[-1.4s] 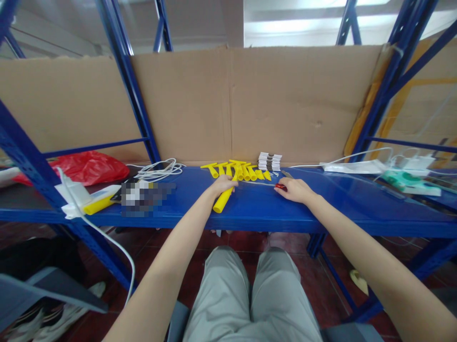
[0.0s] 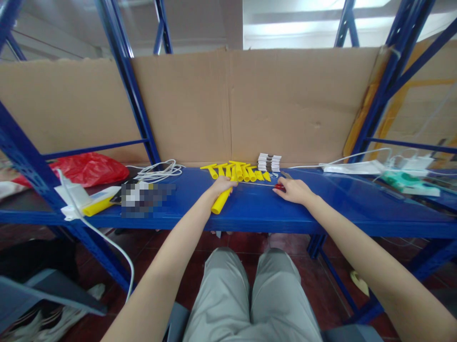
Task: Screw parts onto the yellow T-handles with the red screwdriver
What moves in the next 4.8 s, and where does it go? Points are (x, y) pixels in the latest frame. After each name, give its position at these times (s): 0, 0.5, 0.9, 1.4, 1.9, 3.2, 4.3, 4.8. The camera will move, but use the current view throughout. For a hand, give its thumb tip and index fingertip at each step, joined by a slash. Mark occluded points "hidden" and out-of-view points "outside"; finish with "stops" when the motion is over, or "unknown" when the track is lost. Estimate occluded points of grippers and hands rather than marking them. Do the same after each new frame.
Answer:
right hand: (275, 188)/(279, 186) (277, 188)/(279, 186) (274, 188)/(280, 188) (274, 189)/(280, 187) (275, 188)/(279, 187) (277, 188)/(275, 182) (241, 181)/(240, 179) (244, 181)/(243, 182)

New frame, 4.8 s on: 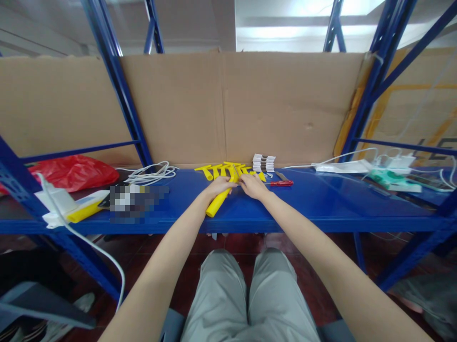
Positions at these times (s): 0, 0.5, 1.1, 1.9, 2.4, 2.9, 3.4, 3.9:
yellow T-handle: (222, 196) (223, 195) (223, 196) (223, 196) (224, 196) (225, 197) (225, 194) (236, 190)
left hand: (236, 186)/(234, 188) (236, 186)/(233, 187) (237, 187)/(234, 187) (235, 187)/(232, 188) (237, 188)/(235, 188) (239, 189)/(234, 188) (239, 184)/(236, 184) (249, 179)/(246, 181)
right hand: (239, 182)/(238, 183) (241, 181)/(239, 183) (242, 181)/(239, 183) (251, 175)/(248, 176) unknown

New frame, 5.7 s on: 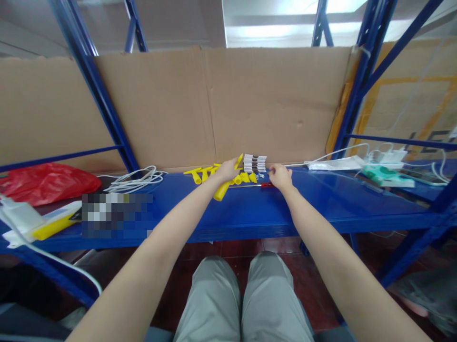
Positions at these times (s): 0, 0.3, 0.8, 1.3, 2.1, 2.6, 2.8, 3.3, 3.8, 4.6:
yellow T-handle: (227, 181) (203, 185) (198, 184) (196, 189) (194, 188) (194, 188) (194, 188) (194, 188) (193, 188) (213, 189)
red screwdriver: (261, 185) (262, 185) (262, 184) (262, 183) (257, 178) (257, 178) (257, 178) (255, 179) (253, 180) (255, 176)
left hand: (239, 169)/(240, 161) (217, 176)/(226, 164) (213, 172)/(217, 166) (213, 177)/(213, 169) (213, 177)/(214, 170) (212, 177)/(213, 170) (212, 177)/(213, 170) (211, 177)/(213, 170) (210, 176)/(211, 167) (216, 175)/(214, 168)
right hand: (273, 171)/(268, 170) (261, 181)/(262, 183) (260, 187)/(263, 186) (261, 186)/(263, 185) (255, 181)/(256, 181) stops

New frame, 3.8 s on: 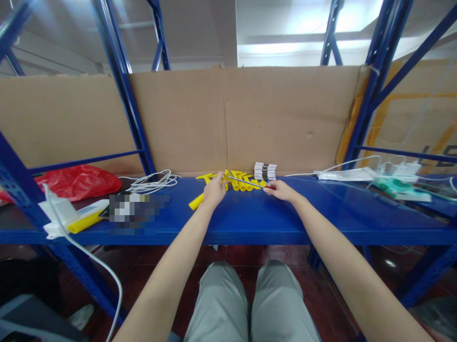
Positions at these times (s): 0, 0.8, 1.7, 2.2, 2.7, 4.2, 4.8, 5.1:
yellow T-handle: (208, 193) (226, 194) (226, 202) (225, 203) stops
left hand: (224, 181)/(225, 174) (229, 181)/(228, 174) (230, 193)/(227, 183) stops

